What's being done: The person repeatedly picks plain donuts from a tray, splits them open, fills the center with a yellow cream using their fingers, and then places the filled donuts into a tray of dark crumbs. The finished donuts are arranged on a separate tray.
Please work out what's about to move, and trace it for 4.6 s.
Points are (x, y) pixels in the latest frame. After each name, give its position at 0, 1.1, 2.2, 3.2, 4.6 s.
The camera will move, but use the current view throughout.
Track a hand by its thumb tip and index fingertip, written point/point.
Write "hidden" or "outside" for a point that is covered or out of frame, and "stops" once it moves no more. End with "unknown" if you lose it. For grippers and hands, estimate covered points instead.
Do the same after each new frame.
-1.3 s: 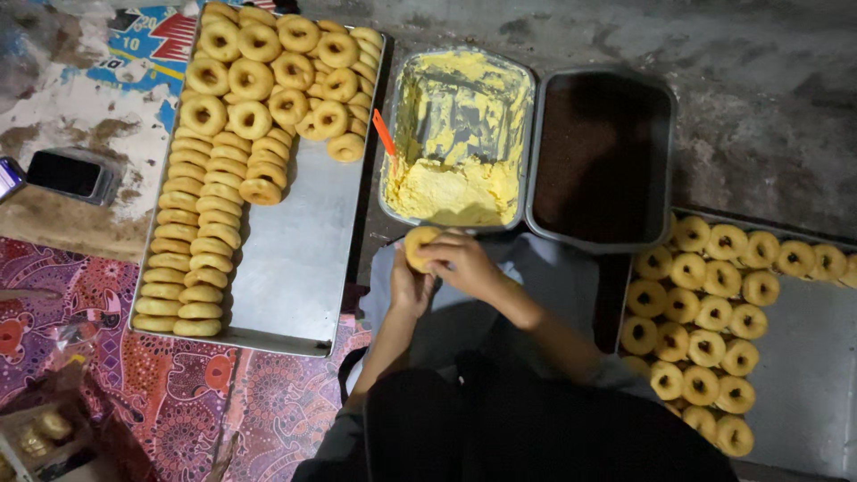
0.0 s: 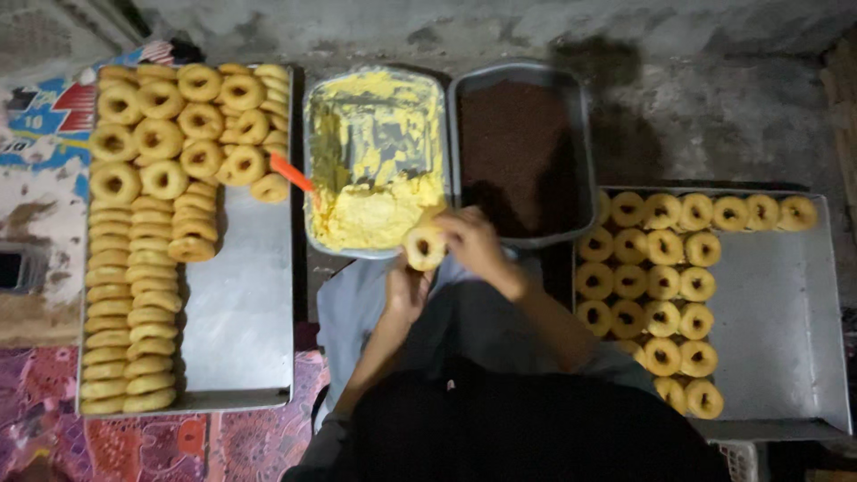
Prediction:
plain ring donut: (424, 248) (525, 194) hidden hidden hidden
golden ring donut: (435, 221) (525, 178) (727, 246) stops
golden ring donut: (242, 165) (242, 165) (242, 165) (320, 278) (362, 257)
plain ring donut: hidden hidden hidden (317, 288) (356, 290)
left hand: (399, 247)/(418, 239) (507, 183)/(522, 179) (298, 277)/(287, 273) (319, 281)/(296, 275) (330, 294)/(346, 276)
right hand: (442, 234)/(437, 221) (554, 172)/(574, 154) (750, 218)/(745, 221) (444, 254)/(444, 231) (367, 264)/(359, 250)

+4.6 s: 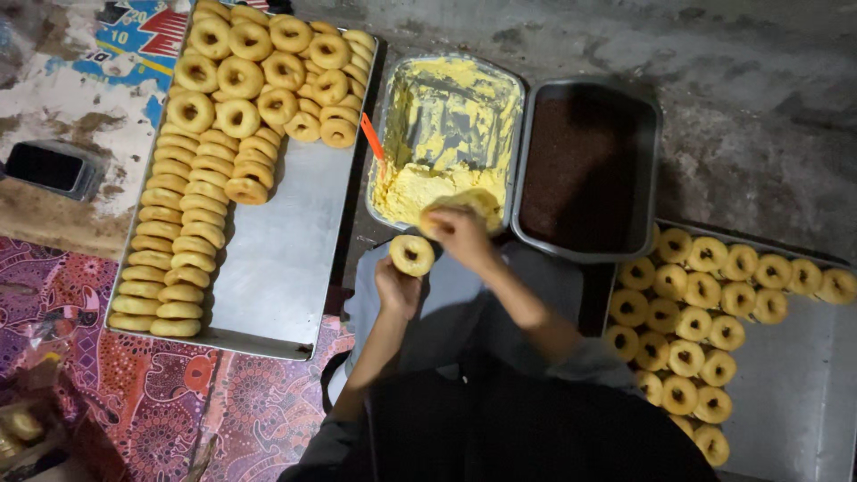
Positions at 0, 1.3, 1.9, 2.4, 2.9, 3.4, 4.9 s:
golden ring donut: (439, 221) (590, 208) (621, 185) (669, 201) (840, 328) (818, 297) (791, 313)
plain ring donut: (411, 254) (535, 211) (555, 197) (622, 207) hidden hidden hidden
left hand: (387, 252)/(405, 240) (535, 210)/(532, 206) (536, 191)/(550, 191) (587, 204)/(582, 201) (382, 222)/(369, 206) (311, 262)/(296, 253) (394, 270)/(391, 266)
right hand: (435, 231)/(432, 215) (577, 215)/(580, 199) (606, 207)/(609, 194) (658, 206)/(655, 189) (852, 332)/(845, 324) (836, 293)/(806, 288) (448, 263)/(456, 245)

